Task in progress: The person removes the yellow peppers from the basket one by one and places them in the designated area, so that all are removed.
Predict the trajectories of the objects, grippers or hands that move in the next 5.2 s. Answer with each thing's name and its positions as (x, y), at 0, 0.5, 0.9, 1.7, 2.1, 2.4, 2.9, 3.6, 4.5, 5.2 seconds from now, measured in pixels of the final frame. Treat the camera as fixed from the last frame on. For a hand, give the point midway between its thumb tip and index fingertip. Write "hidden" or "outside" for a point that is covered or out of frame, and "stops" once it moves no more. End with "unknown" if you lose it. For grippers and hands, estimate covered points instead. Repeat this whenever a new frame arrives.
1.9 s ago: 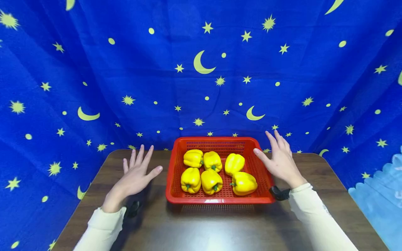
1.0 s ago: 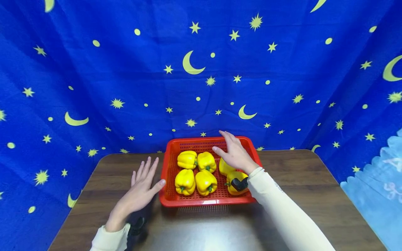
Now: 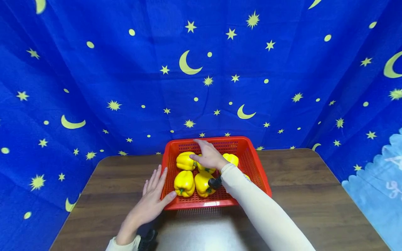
yellow bell pepper: (186, 161) (186, 161) (185, 160) (185, 161) (184, 161) (184, 162) (183, 163) (186, 158) (199, 145) (219, 142)
right hand: (190, 148) (183, 153) (182, 157) (182, 162) (181, 162) (181, 162) (180, 163) (182, 155) (197, 141) (218, 138)

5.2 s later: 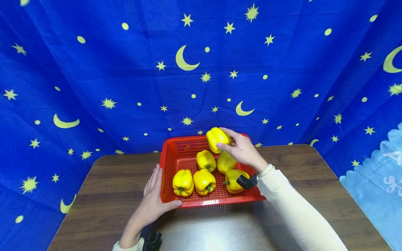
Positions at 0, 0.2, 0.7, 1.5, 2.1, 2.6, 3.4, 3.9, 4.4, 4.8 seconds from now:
yellow bell pepper: (217, 140) (223, 139) (236, 140) (255, 141) (264, 142) (267, 146) (268, 153) stops
right hand: (216, 136) (222, 136) (236, 136) (257, 137) (268, 138) (271, 142) (272, 149) (271, 151) (273, 151) (275, 152)

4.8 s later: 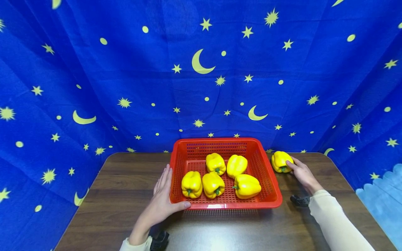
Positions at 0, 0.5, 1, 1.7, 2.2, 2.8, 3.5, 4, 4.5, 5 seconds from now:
right hand: (287, 159) (289, 157) (288, 144) (256, 136) (230, 137) (216, 145) (209, 154) stops

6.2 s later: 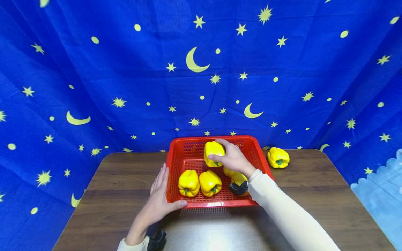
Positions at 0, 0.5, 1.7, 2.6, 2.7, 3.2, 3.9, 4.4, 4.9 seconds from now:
yellow bell pepper: (214, 154) (222, 152) (248, 152) (270, 153) (272, 154) (283, 154) (296, 153) (302, 153) (303, 153)
right hand: (211, 148) (219, 145) (247, 146) (270, 148) (272, 148) (284, 149) (298, 147) (305, 148) (306, 148)

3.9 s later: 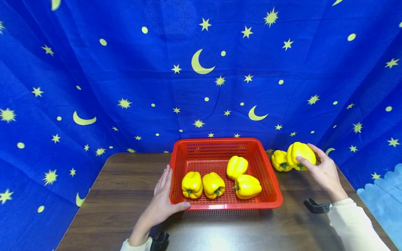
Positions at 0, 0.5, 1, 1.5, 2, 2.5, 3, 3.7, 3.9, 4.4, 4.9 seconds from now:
right hand: (303, 150) (310, 152) (311, 151) (310, 154) (307, 157) (307, 156) (304, 156) (300, 146) (294, 143) (275, 141) (250, 144)

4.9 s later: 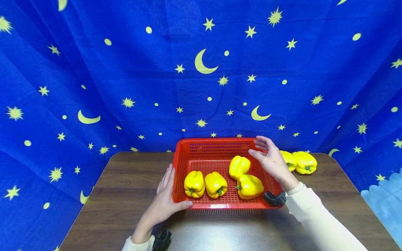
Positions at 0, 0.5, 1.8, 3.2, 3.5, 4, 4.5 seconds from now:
yellow bell pepper: (239, 167) (239, 167) (235, 167) (230, 171) (230, 172) (229, 169) (237, 160)
right hand: (253, 144) (239, 146) (236, 162) (225, 164) (224, 165) (223, 160) (233, 151)

